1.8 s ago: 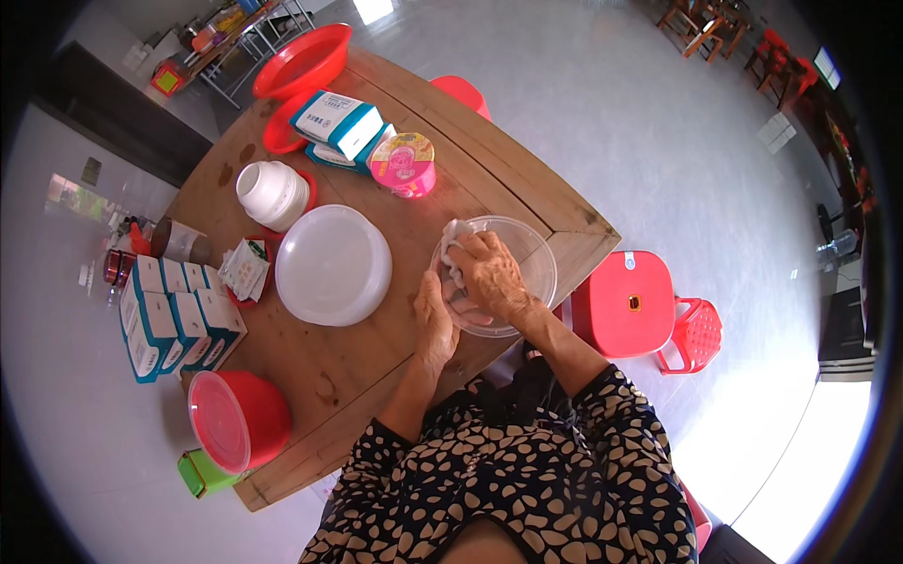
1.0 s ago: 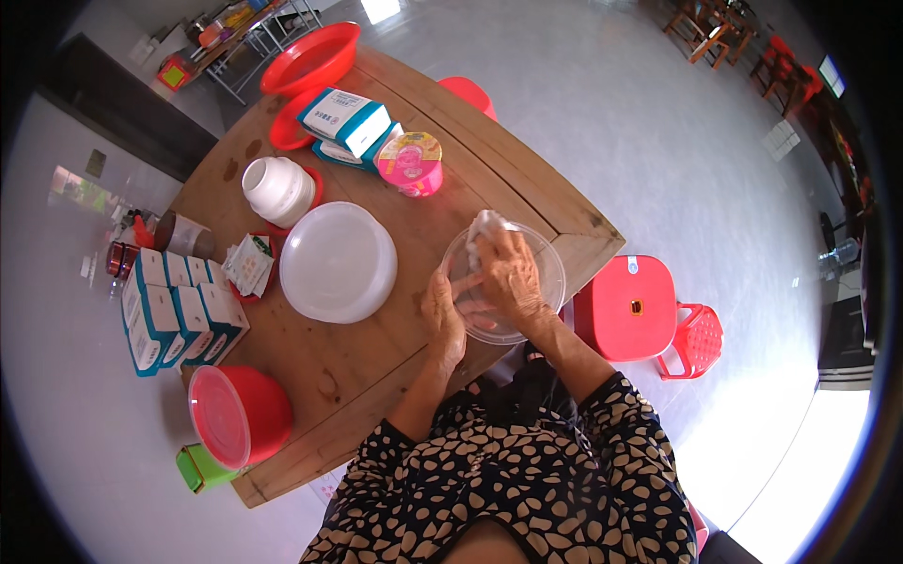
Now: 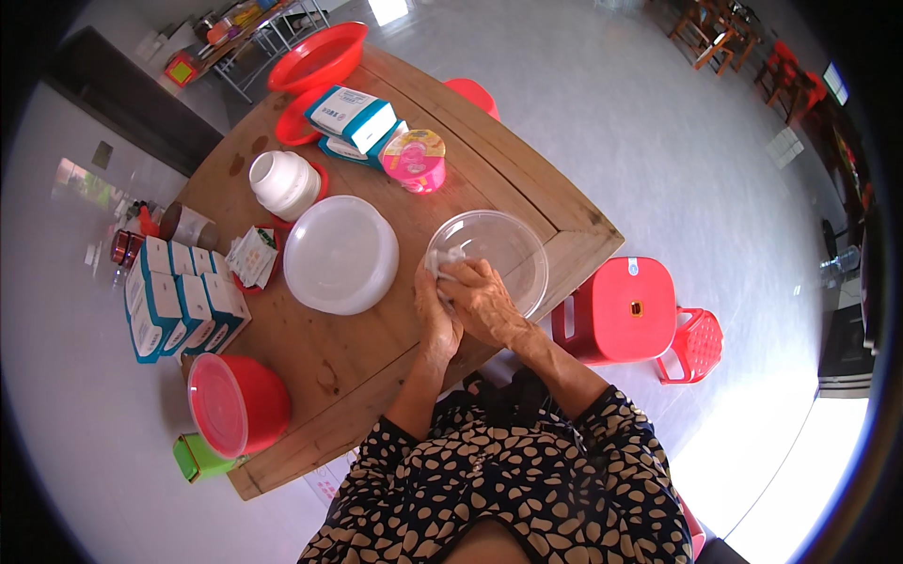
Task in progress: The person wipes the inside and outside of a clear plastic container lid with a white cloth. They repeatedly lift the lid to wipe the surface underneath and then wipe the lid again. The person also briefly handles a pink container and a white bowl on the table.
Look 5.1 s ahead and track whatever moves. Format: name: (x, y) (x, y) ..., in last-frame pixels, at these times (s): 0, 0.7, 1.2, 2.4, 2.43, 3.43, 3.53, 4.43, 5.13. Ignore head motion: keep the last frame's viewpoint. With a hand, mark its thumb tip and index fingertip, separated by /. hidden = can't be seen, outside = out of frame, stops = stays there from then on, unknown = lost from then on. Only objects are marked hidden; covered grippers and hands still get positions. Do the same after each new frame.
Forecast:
clear round plastic lid: (487, 269) (479, 264) (480, 266) (482, 269) (482, 270) (483, 272) (485, 270) (488, 268) (504, 253)
white cloth: (446, 265) (459, 283) (458, 279) (486, 283) (486, 274) (527, 244) (520, 276) (474, 296) (548, 232)
left hand: (420, 270)/(433, 250) (426, 273)/(430, 254) (434, 274)/(432, 252) (442, 273)/(427, 255) (443, 274)/(428, 255) (428, 271)/(433, 253) (429, 272)/(435, 254) (424, 272)/(438, 252) (504, 291)/(510, 268)
right hand: (451, 302)/(439, 287) (473, 314)/(457, 295) (456, 313)/(445, 299) (497, 314)/(481, 288) (498, 304)/(484, 278) (520, 278)/(520, 256) (520, 299)/(519, 278) (484, 339)/(472, 319) (545, 284)/(533, 264)

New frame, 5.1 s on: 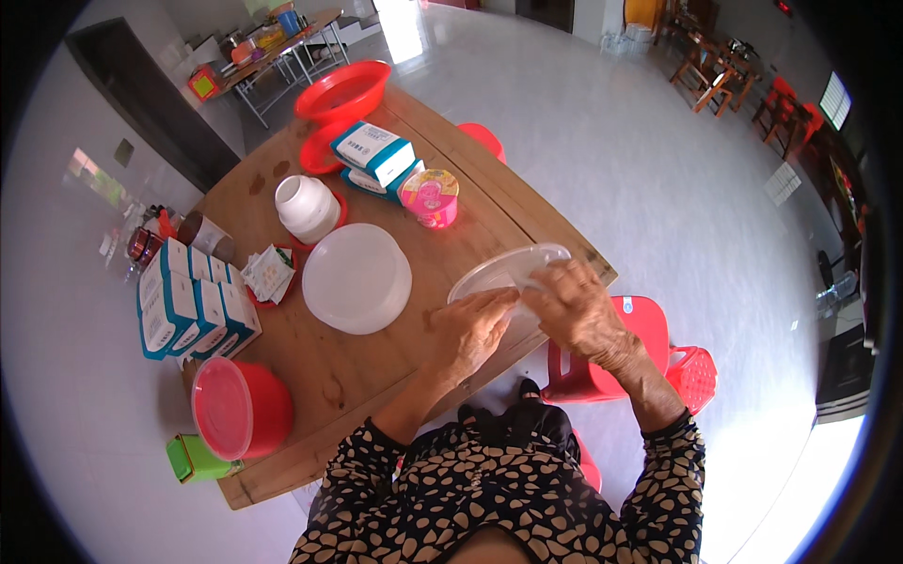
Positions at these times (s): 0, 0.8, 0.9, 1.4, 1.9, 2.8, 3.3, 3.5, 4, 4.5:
clear round plastic lid: (508, 282) (481, 281) (479, 283) (480, 288) (475, 284) (467, 305) stops
white cloth: (547, 262) (500, 223) (501, 225) (478, 243) (448, 285) (496, 269) (484, 269) (487, 251) (466, 304) (483, 261)
left hand: (506, 317)/(513, 296) (478, 318)/(462, 278) (477, 319)/(460, 278) (471, 323)/(455, 288) (434, 298)/(437, 272) (444, 306)/(432, 284) (448, 307)/(435, 285) (447, 305)/(436, 283) (444, 305)/(433, 283) (451, 306)/(435, 278)
right hand: (543, 309)/(534, 290) (499, 254)/(500, 227) (495, 261)/(497, 231) (477, 277)/(483, 244) (440, 319)/(448, 283) (496, 291)/(494, 261) (488, 294)/(483, 267) (489, 270)/(487, 246) (474, 343)/(460, 313) (488, 295)/(480, 269)

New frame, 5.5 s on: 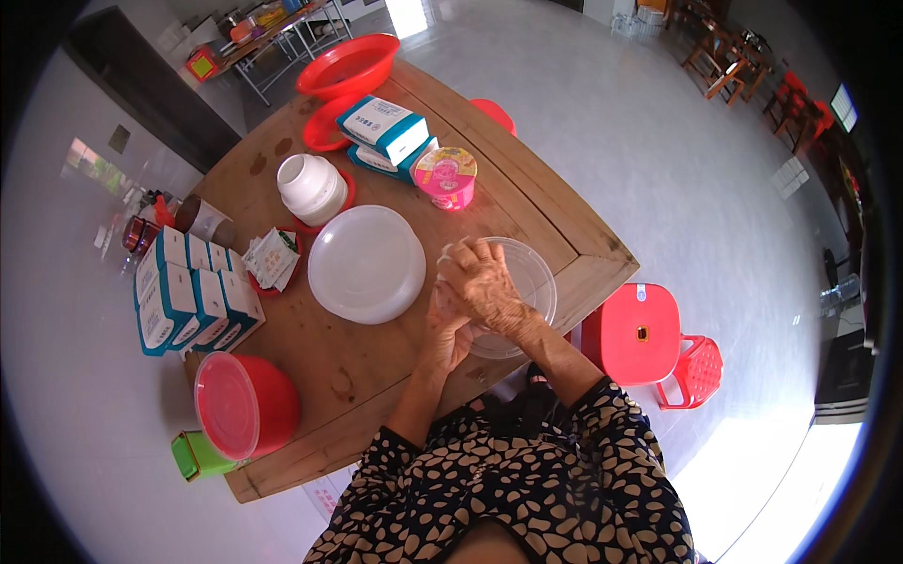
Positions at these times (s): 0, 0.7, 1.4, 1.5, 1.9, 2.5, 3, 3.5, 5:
clear round plastic lid: (497, 298) (497, 300) (500, 296) (498, 297) (496, 293) (498, 300) (496, 293) (494, 295) (528, 328)
white cloth: (451, 258) (533, 276) (447, 285) (453, 303) (449, 303) (531, 285) (542, 271) (510, 318) (574, 278)
left hand: (472, 307)/(452, 266) (475, 306)/(453, 263) (413, 289)/(461, 269) (413, 290)/(460, 263) (413, 287)/(457, 262) (449, 287)/(456, 265) (446, 285)/(462, 274) (443, 284)/(460, 278) (493, 322)/(492, 306)
right hand: (448, 280)/(445, 258) (528, 263)/(532, 253) (459, 331)/(445, 309) (465, 350)/(450, 332) (457, 334)/(444, 311) (516, 306)/(533, 267) (545, 265)/(558, 247) (515, 350)/(515, 314) (571, 276)/(558, 267)

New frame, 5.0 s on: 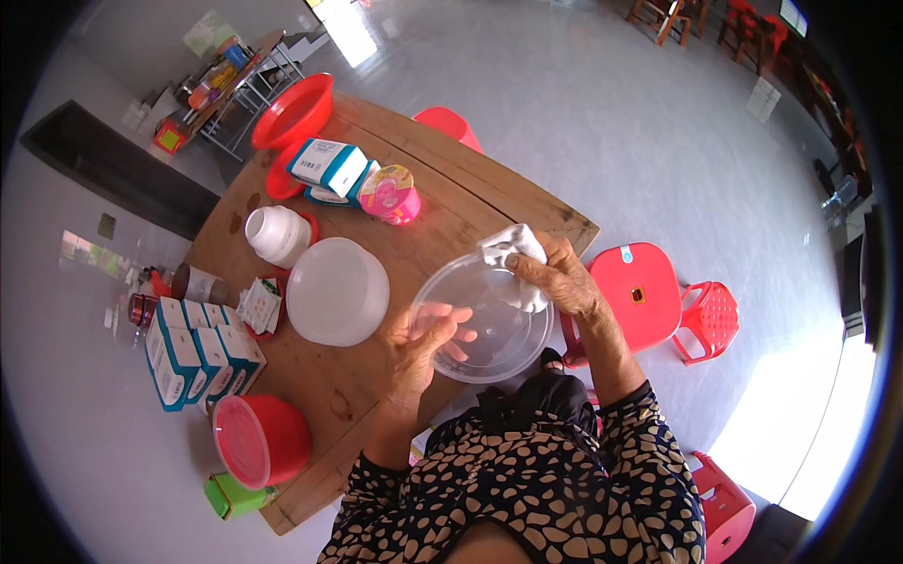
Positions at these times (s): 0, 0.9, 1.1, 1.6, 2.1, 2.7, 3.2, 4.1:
clear round plastic lid: (481, 317) (464, 277) (463, 280) (463, 288) stops
white cloth: (516, 258) (483, 276) (499, 248) (509, 264) (481, 260) (461, 244) (452, 239) (477, 240)
left hand: (447, 319)/(443, 304) (437, 287)/(429, 280) (437, 285)/(429, 278) (433, 291)/(426, 288) (433, 288)/(429, 288) stops
right hand: (510, 258)/(499, 252) (489, 308)/(481, 273) (509, 279)/(501, 244) (516, 291)/(504, 266) (497, 295)/(477, 266) (473, 273)/(461, 248) (457, 263)/(452, 242) (484, 264)/(473, 238)

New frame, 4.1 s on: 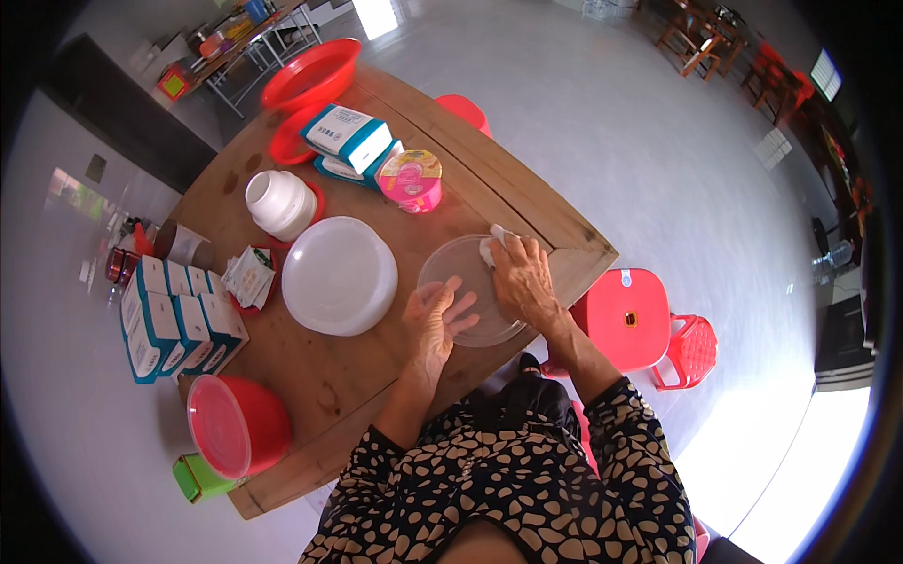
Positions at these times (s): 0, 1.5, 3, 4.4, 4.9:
clear round plastic lid: (474, 290) (474, 288) (478, 291) (361, 379) (214, 433)
white cloth: (495, 244) (500, 307) (488, 265) (510, 255) (510, 255)
left hand: (447, 286)/(441, 285) (415, 287)/(438, 277) (425, 290)/(444, 284) (401, 434)/(398, 415) (253, 475)/(236, 466)
right hand: (498, 270)/(492, 242) (489, 340)/(487, 307) (497, 290)/(477, 259) (432, 308)/(407, 280) (245, 384)/(228, 359)

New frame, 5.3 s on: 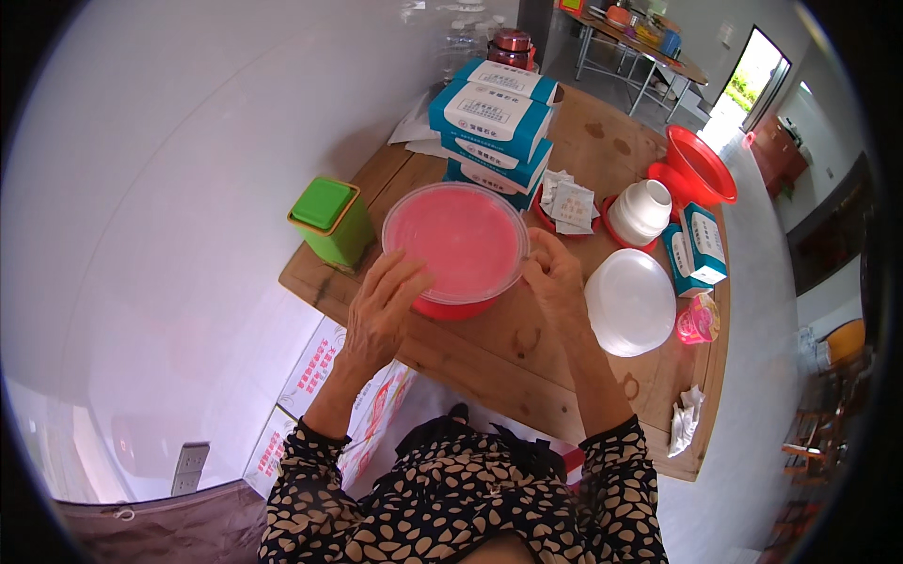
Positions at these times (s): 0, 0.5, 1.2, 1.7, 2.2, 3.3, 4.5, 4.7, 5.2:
white cloth: (686, 420) (686, 420) (686, 420) (686, 420) (686, 420) (651, 426) (656, 381) (636, 390) (680, 411)
clear round plastic lid: (632, 302) (632, 302) (632, 302) (630, 299) (641, 352) (654, 418) (651, 418) (646, 419) (657, 422)
left hand: (405, 297)/(427, 277) (395, 297)/(415, 275) (582, 302)/(576, 270) (590, 307)/(589, 272) (614, 352)/(612, 327) (643, 399)/(640, 376) (640, 396)/(640, 377) (634, 392)/(637, 376) (649, 402)/(646, 378)
right hand: (522, 261)/(524, 235) (514, 264)/(519, 236) (666, 319)/(672, 311) (656, 323)/(668, 309) (662, 388)/(672, 375) (631, 454)/(652, 430) (652, 391)/(663, 376) (636, 396)/(646, 380) (668, 419)/(686, 410)

